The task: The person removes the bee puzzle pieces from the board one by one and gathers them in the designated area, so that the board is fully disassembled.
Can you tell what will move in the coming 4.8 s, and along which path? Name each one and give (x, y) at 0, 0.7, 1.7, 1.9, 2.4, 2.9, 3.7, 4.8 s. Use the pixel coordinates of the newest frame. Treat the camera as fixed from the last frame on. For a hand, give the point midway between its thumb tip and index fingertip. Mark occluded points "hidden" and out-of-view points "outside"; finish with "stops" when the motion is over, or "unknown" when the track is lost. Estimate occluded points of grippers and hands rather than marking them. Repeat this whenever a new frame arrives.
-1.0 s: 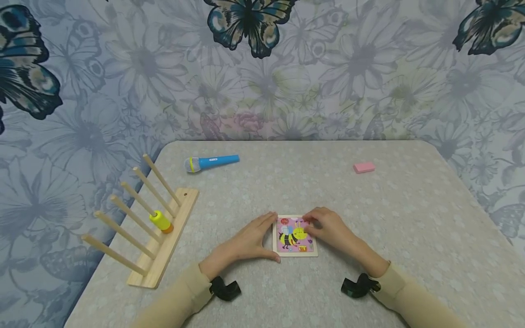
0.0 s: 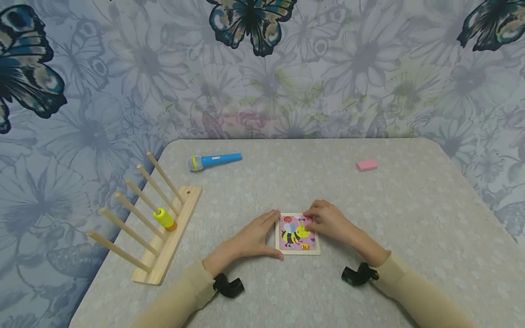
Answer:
pink puzzle piece with bee antennae: (306, 221) (308, 221) (367, 200) (374, 205) stops
puzzle piece with yellow bee face: (307, 233) (307, 233) (307, 233) (307, 233) (306, 233) (306, 232) (374, 220) (374, 222)
left hand: (275, 233) (275, 233) (280, 228) (292, 227) unknown
right hand: (297, 222) (302, 219) (344, 200) (309, 218) (301, 231) (300, 231) (369, 220) (299, 243)

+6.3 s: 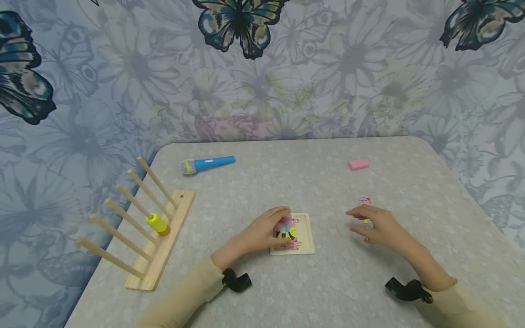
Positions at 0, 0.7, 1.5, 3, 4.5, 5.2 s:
pink puzzle piece with wing tip: (293, 221) (290, 221) (291, 217) (343, 195) stops
puzzle piece with stripes and blue wing: (291, 232) (291, 232) (291, 232) (289, 233) (347, 213) (348, 214)
left hand: (284, 227) (276, 226) (276, 226) (279, 231) (279, 232) (274, 235)
right hand: (341, 223) (286, 223) (287, 217) (282, 229) (336, 212) (289, 244)

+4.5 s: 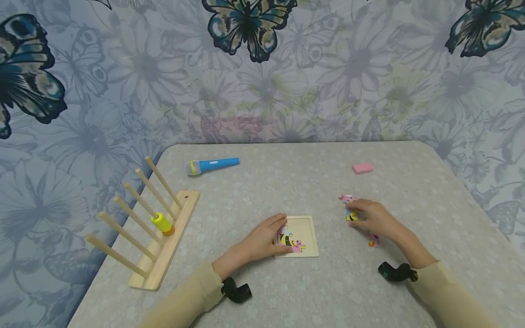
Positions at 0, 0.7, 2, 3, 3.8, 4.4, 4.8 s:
pink puzzle piece with bee belly: (296, 247) (295, 247) (296, 246) hidden (352, 242) stops
pink puzzle piece with red logo: (284, 224) (284, 224) (284, 224) (284, 224) (282, 223) (326, 198) (325, 198)
left hand: (283, 234) (278, 236) (278, 236) (274, 228) (273, 227) (274, 226) (276, 230)
right hand: (340, 215) (293, 246) (292, 246) (299, 225) (277, 226) (320, 199) (291, 220)

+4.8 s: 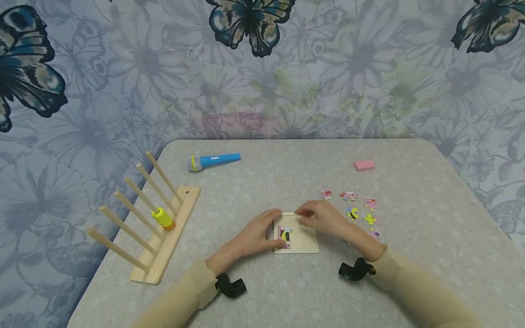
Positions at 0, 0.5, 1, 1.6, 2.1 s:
pink puzzle piece with bee tail: (285, 232) (284, 233) (285, 232) (330, 216) (330, 217)
right hand: (292, 216) (276, 231) (276, 230) (321, 215) (286, 238)

